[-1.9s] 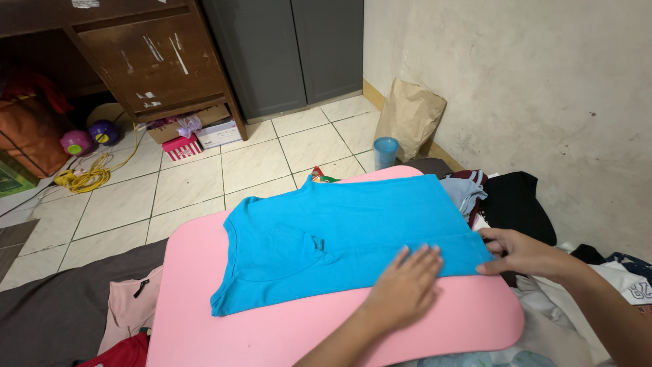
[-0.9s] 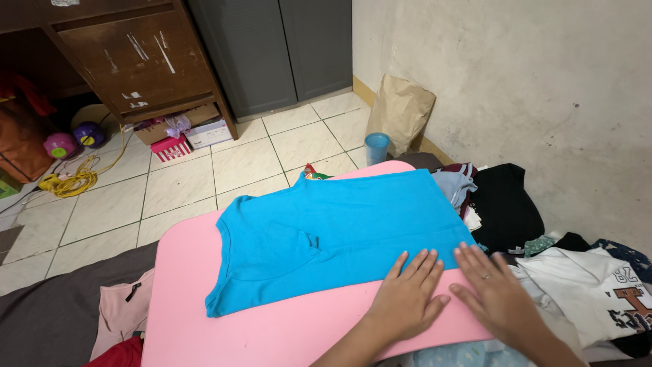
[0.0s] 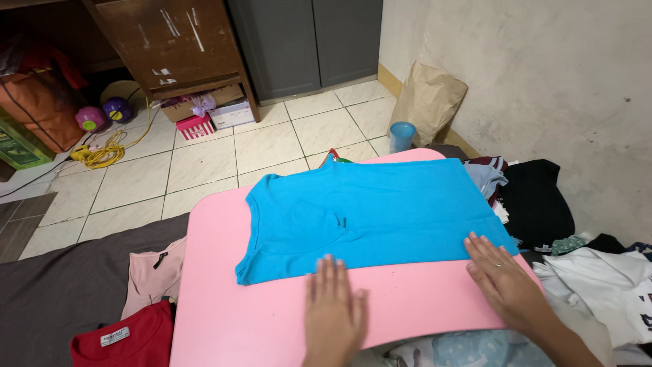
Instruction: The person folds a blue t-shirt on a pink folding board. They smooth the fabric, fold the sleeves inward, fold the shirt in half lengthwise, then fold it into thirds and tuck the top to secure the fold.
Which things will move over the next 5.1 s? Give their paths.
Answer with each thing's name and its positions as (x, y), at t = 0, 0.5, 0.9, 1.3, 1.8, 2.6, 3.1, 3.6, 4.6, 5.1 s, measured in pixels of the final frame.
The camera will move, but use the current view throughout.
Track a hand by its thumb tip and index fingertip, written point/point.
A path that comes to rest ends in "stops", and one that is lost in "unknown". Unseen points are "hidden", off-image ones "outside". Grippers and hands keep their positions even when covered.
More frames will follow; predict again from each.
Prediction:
left hand: (360, 289)/(336, 262) (293, 289)/(265, 269) (315, 296)/(303, 268) (262, 280)/(252, 262) (269, 248)/(260, 246) (261, 249)/(243, 255) (285, 287)/(274, 259) (288, 298)/(283, 266) (356, 263)/(353, 234) (382, 258)/(370, 236)
right hand: (472, 269)/(467, 243) (436, 263)/(435, 234) (334, 290)/(331, 260) (322, 293)/(327, 258) (274, 312)/(279, 264) (272, 316)/(276, 266) (272, 323)/(279, 267) (297, 317)/(298, 265) (369, 271)/(366, 241) (432, 250)/(440, 224)

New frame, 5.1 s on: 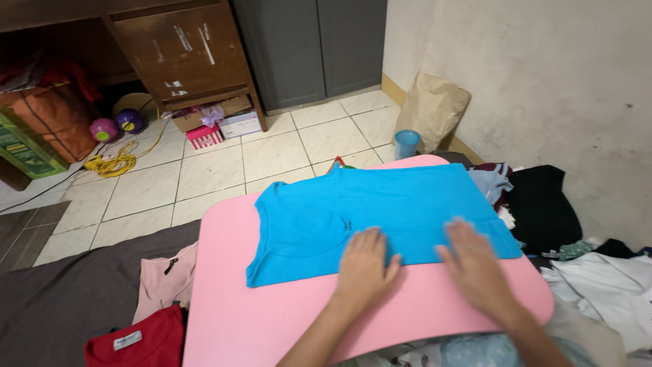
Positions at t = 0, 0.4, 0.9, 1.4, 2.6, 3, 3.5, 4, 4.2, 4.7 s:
left hand: (393, 260)/(380, 239) (412, 261)/(407, 232) (412, 260)/(407, 231) (412, 261)/(407, 233) (454, 263)/(443, 234) (368, 269)/(358, 241) (409, 293)/(401, 262) (329, 296)/(312, 267) (282, 297)/(266, 273) (364, 278)/(370, 264)
right hand: (442, 252)/(450, 227) (458, 249)/(457, 221) (431, 264)/(432, 235) (489, 249)/(497, 222) (477, 248)/(487, 220) (475, 247)/(485, 218) (418, 286)/(414, 255) (487, 280)/(491, 248) (489, 280)/(494, 247) (378, 277)/(375, 258)

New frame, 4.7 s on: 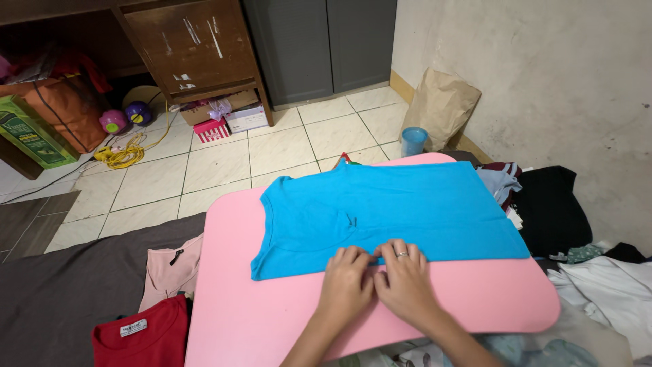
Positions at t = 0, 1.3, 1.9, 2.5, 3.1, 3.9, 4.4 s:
left hand: (367, 274)/(373, 260) (371, 256)/(366, 257) (372, 260)/(368, 259) (284, 281)/(288, 273) (282, 277)/(282, 269) (329, 223)/(316, 209) (335, 229)/(310, 207)
right hand: (381, 273)/(379, 254) (502, 261)/(494, 249) (384, 266)/(382, 254) (381, 258)/(378, 254) (363, 267)/(363, 255) (336, 221)/(344, 214) (338, 220)/(349, 208)

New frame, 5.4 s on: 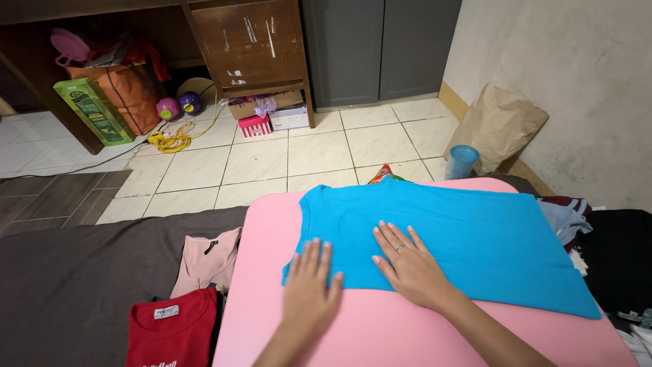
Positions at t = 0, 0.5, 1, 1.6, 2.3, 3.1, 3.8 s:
left hand: (338, 276)/(325, 246) (417, 280)/(414, 253) (425, 278)/(420, 248) (417, 260)/(410, 251) (421, 268)/(435, 250) (396, 289)/(391, 256) (382, 292)/(377, 258)
right hand: (376, 260)/(378, 229) (423, 264)/(416, 242) (528, 295)/(548, 259) (424, 258)/(425, 248) (545, 268)/(553, 254) (512, 291)/(530, 259) (445, 285)/(459, 254)

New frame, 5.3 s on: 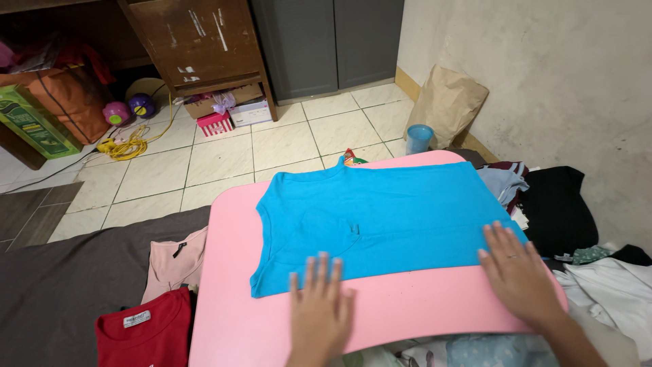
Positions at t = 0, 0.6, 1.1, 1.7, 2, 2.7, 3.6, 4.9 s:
left hand: (349, 289)/(335, 259) (321, 267)/(290, 246) (337, 274)/(291, 246) (336, 273)/(290, 246) (321, 270)/(293, 246) (324, 269)/(293, 245) (301, 300)/(278, 273) (399, 257)/(390, 230)
right hand: (483, 258)/(489, 227) (344, 267)/(352, 236) (470, 250)/(485, 219) (345, 288)/(359, 249) (335, 298)/(336, 261) (405, 257)/(414, 224) (313, 285)/(307, 254) (409, 251)/(412, 224)

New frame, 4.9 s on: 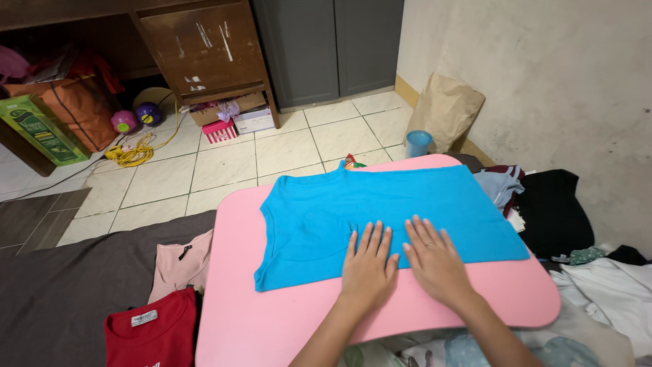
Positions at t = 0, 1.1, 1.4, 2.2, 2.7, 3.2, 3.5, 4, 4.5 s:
blue t-shirt: (381, 221) (383, 235) (382, 256) stops
left hand: (397, 255)/(388, 229) (323, 269)/(307, 242) (322, 292)/(304, 262) (384, 229)/(375, 204) (400, 218)/(400, 196) (354, 217)/(358, 197) (309, 219)/(303, 194) (289, 214)/(272, 200) (288, 205)/(276, 202)
right hand: (407, 249)/(410, 224) (461, 261)/(469, 229) (459, 277)/(469, 243) (454, 208)/(459, 184) (419, 217)/(425, 192) (445, 208)/(450, 182) (448, 206)/(448, 183) (455, 200)/(447, 190) (466, 187)/(472, 191)

